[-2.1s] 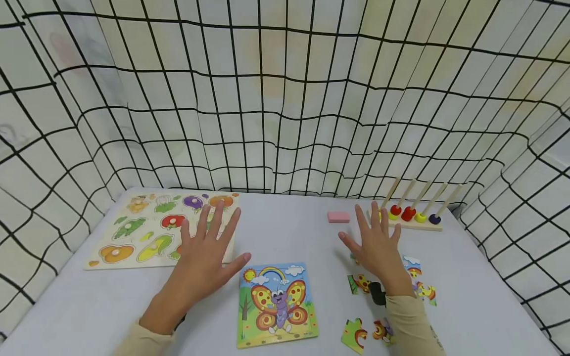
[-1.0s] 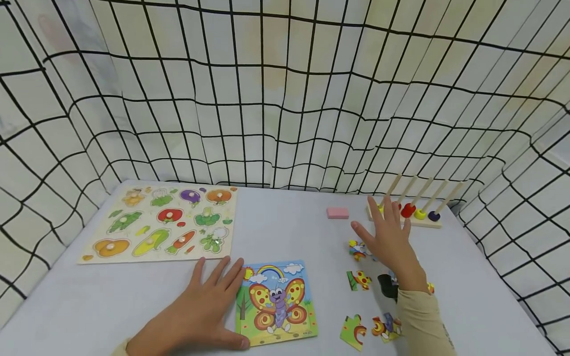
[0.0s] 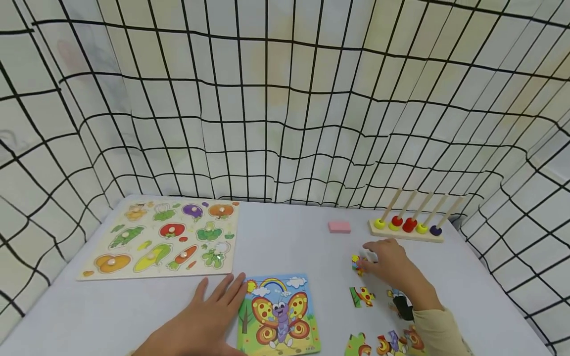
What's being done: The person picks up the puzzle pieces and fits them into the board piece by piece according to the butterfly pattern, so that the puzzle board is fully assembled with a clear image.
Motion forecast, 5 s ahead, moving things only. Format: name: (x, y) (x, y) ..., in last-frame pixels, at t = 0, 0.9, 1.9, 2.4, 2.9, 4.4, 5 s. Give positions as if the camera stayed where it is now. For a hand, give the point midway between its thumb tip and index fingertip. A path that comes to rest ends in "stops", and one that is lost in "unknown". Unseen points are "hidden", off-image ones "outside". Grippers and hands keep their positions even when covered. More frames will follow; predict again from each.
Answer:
jigsaw piece with yellow sun: (358, 264) (359, 263) (349, 263) (319, 263) (300, 267) (258, 285) (257, 284)
right hand: (347, 256) (344, 265) (339, 258) (310, 256) (291, 258) (250, 278) (249, 279)

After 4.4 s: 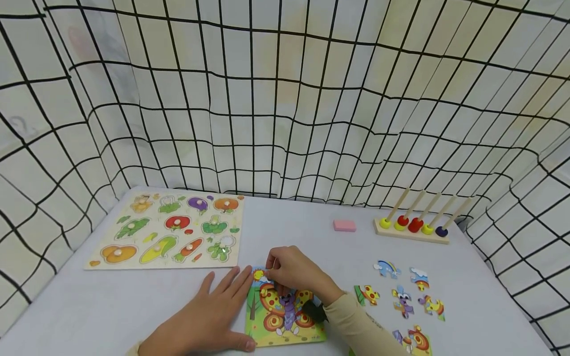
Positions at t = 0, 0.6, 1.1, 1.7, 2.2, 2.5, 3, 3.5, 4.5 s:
right hand: (255, 273) (254, 273) (253, 273) (253, 271) (254, 272) (261, 267) (293, 257) (326, 248) (358, 247)

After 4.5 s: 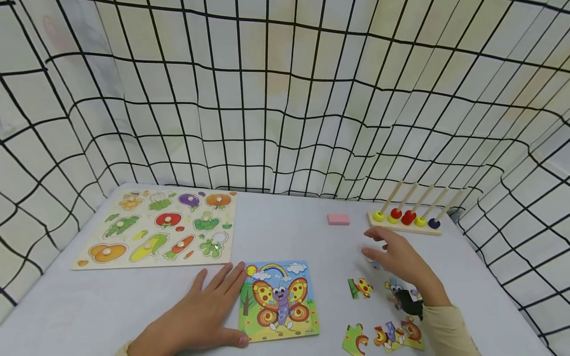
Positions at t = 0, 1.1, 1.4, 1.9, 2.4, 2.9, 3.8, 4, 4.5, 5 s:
jigsaw piece with rainbow: (376, 263) (378, 258) (378, 257) (378, 257) (378, 257) (378, 256) (348, 252) (335, 257) (302, 261) (282, 265)
right hand: (351, 241) (359, 260) (359, 262) (358, 261) (358, 262) (356, 258) (335, 247) (323, 250) (293, 255) (272, 260)

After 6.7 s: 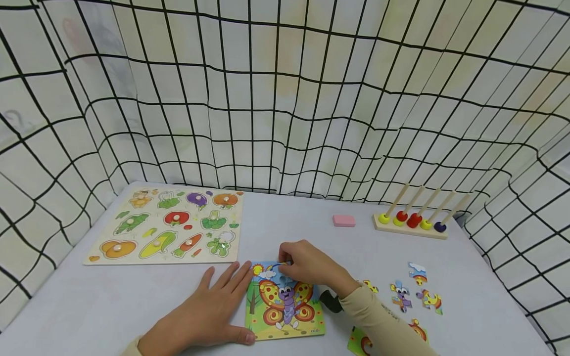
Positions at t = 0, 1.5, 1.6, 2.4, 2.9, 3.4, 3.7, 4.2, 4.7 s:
right hand: (269, 266) (269, 269) (270, 268) (293, 261) (319, 256) (346, 257) (366, 253) (389, 256) (400, 266)

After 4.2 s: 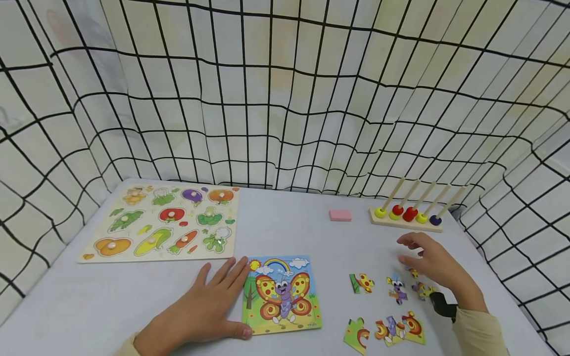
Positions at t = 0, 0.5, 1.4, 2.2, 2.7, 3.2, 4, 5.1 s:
right hand: (385, 249) (396, 259) (395, 265) (396, 270) (396, 269) (395, 268) (395, 261) (397, 257)

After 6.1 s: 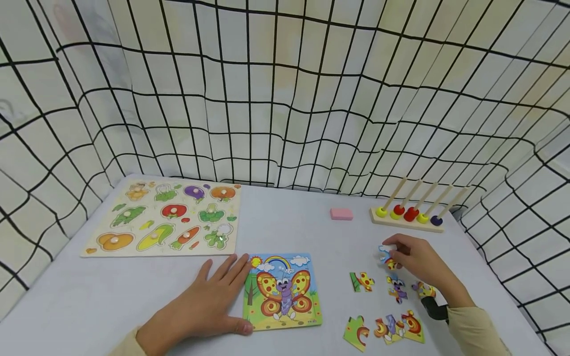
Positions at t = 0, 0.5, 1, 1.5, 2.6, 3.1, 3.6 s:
jigsaw piece with cloud and wing tip: (389, 257) (365, 256) (342, 257) (319, 256) (300, 265) stops
right hand: (374, 249) (350, 248) (328, 249) (306, 250) (285, 259) stops

